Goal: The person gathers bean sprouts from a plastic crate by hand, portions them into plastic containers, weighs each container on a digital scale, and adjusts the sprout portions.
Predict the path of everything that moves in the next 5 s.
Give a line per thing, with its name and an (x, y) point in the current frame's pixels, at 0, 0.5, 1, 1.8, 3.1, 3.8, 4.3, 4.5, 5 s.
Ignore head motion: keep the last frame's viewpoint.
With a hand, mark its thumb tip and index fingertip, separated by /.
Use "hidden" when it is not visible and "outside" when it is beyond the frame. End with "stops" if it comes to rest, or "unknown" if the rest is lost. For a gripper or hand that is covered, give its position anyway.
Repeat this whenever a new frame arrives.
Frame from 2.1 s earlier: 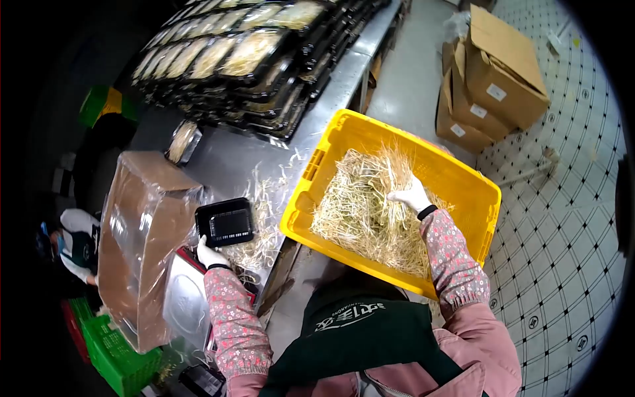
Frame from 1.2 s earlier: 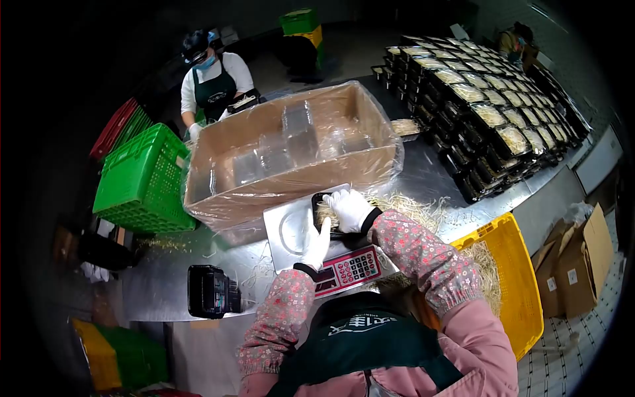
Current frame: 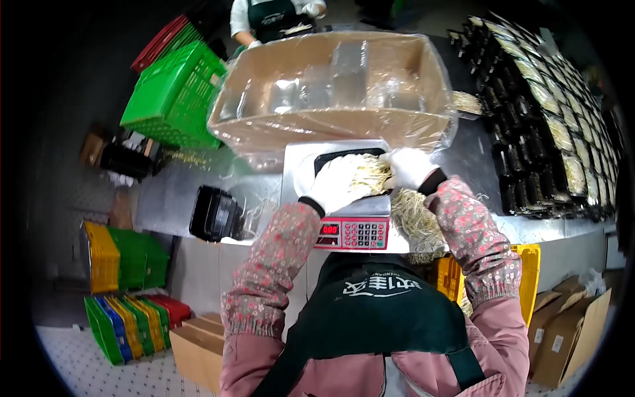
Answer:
black plastic tray: (352, 173) (357, 173) (357, 173) (355, 173) (345, 173) (352, 174) (352, 176) (353, 180) (435, 203)
bunch of bean sprouts: (365, 174) (369, 173) (364, 174) (362, 177) (345, 173) (352, 175) (351, 177) (351, 181) (434, 202)
left hand: (367, 190)/(360, 158) (369, 191)/(357, 153) (344, 185)/(338, 157) (373, 183)/(371, 158) (256, 175)/(260, 154) (325, 160)/(325, 162) (324, 185)/(317, 183) (330, 200)/(325, 198) (385, 192)/(378, 171)
right hand: (387, 184)/(385, 166) (404, 164)/(408, 162) (406, 183)/(408, 148) (380, 169)/(386, 145) (393, 104)/(385, 80) (378, 150)/(380, 147) (393, 175)/(395, 172) (394, 188)/(401, 186) (447, 185)/(450, 178)

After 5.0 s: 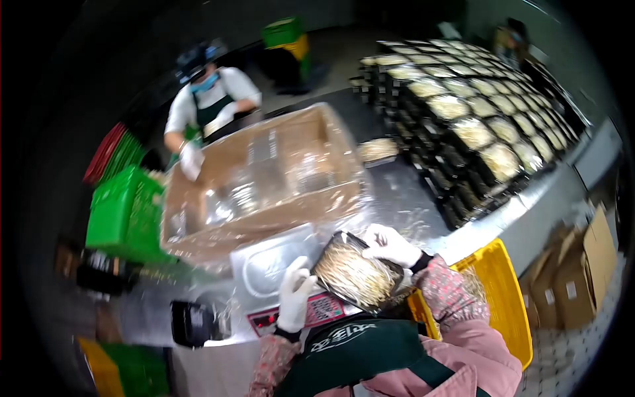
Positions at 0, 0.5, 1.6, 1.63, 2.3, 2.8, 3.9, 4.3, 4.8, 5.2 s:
black plastic tray: (358, 273) (381, 130) (377, 141) stops
black plastic tray: (190, 324) (190, 324) (160, 305) (159, 298) (307, 201) (399, 243) (394, 239) stops
bunch of bean sprouts: (356, 273) (381, 128) (377, 137) stops
left hand: (312, 279)/(303, 262) (251, 295)/(246, 286) (173, 314)/(170, 318) (171, 310)/(168, 314) (307, 230)/(302, 227) (403, 262)/(414, 248) (450, 301)/(439, 293) (434, 299)/(433, 283) (442, 309)/(439, 294) (461, 304)/(465, 292)
right hand: (366, 251)/(368, 243) (386, 136)/(389, 138) (268, 327)/(254, 304) (260, 337)/(243, 313) (264, 297)/(263, 284) (446, 338)/(442, 330) (487, 332)/(487, 340) (470, 311)/(474, 306) (461, 316)/(461, 309) (463, 327)/(467, 329)

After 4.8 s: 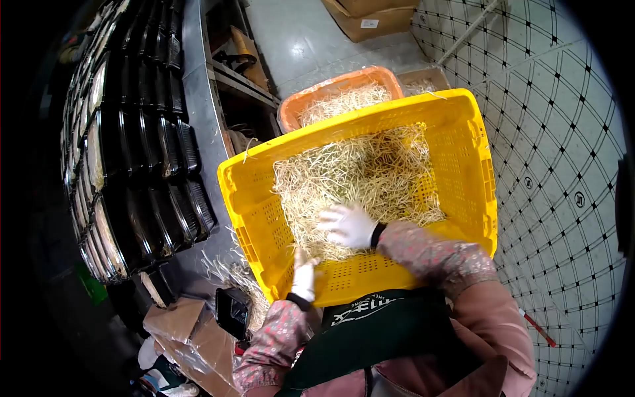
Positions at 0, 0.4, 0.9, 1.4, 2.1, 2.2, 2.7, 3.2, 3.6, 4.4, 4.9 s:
left hand: (314, 254)/(299, 240) (323, 197)/(309, 185) (306, 246)/(299, 232) (312, 256)/(296, 236) (319, 238)/(318, 230) (314, 236)/(313, 227) (317, 244)/(321, 240) (312, 195)/(305, 189) (331, 249)/(316, 216) (315, 251)/(315, 231) (304, 203)/(280, 188)
right hand: (330, 230)/(322, 221) (359, 195)/(367, 179) (405, 202)/(419, 187) (396, 230)/(398, 225) (345, 240)/(342, 216) (355, 231)/(352, 210) (331, 228)/(329, 195) (319, 193)/(323, 176) (345, 243)/(326, 222) (359, 193)/(349, 177) (384, 143)/(397, 138)

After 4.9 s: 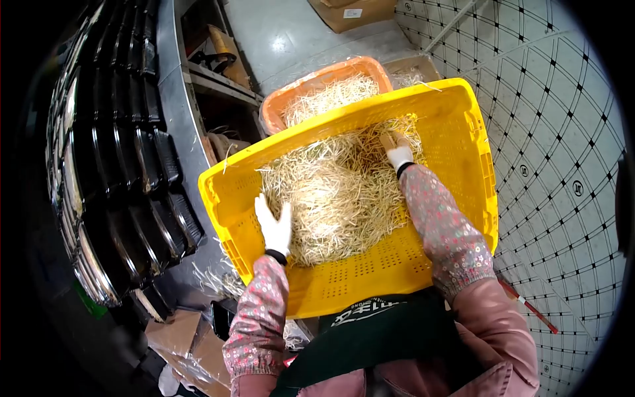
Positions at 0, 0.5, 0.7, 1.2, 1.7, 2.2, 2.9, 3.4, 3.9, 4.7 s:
black plastic tray: (224, 318) (224, 318) (224, 318) (224, 318) (224, 318) (224, 318) (232, 324) (242, 314) (243, 376) (271, 384)
bunch of bean sprouts: hidden hidden hidden hidden (342, 172) (324, 196) (367, 189) (354, 224) (252, 388) outside
left hand: (292, 207)/(266, 193) (301, 205)/(290, 190) (321, 194)/(293, 173) (326, 233)/(309, 200) (317, 232)/(330, 204) (327, 213)/(319, 205) (225, 343)/(227, 348) (244, 341)/(243, 342) outside outside
right hand: (374, 138)/(387, 131) (335, 182)/(333, 169) (329, 166)/(335, 142) (350, 220)/(335, 189) (356, 186)/(352, 171) (336, 228)/(333, 175) (359, 187)/(354, 169) (356, 233)/(332, 203) (253, 386)/(243, 387) outside

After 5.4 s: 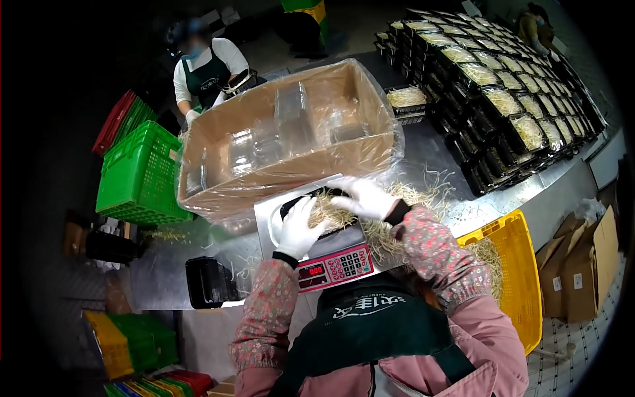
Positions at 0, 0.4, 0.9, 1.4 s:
black plastic tray: (317, 213) (317, 210) (318, 213) (305, 207)
bunch of bean sprouts: (328, 211) (328, 206) (330, 212) (315, 214)
left hand: (323, 223)/(312, 201) (328, 214)/(325, 196) (319, 216)/(311, 199) (321, 221)/(301, 196)
right hand: (335, 203)/(332, 188) (332, 230)/(335, 229) (318, 187)/(318, 183) (313, 202)/(307, 197)

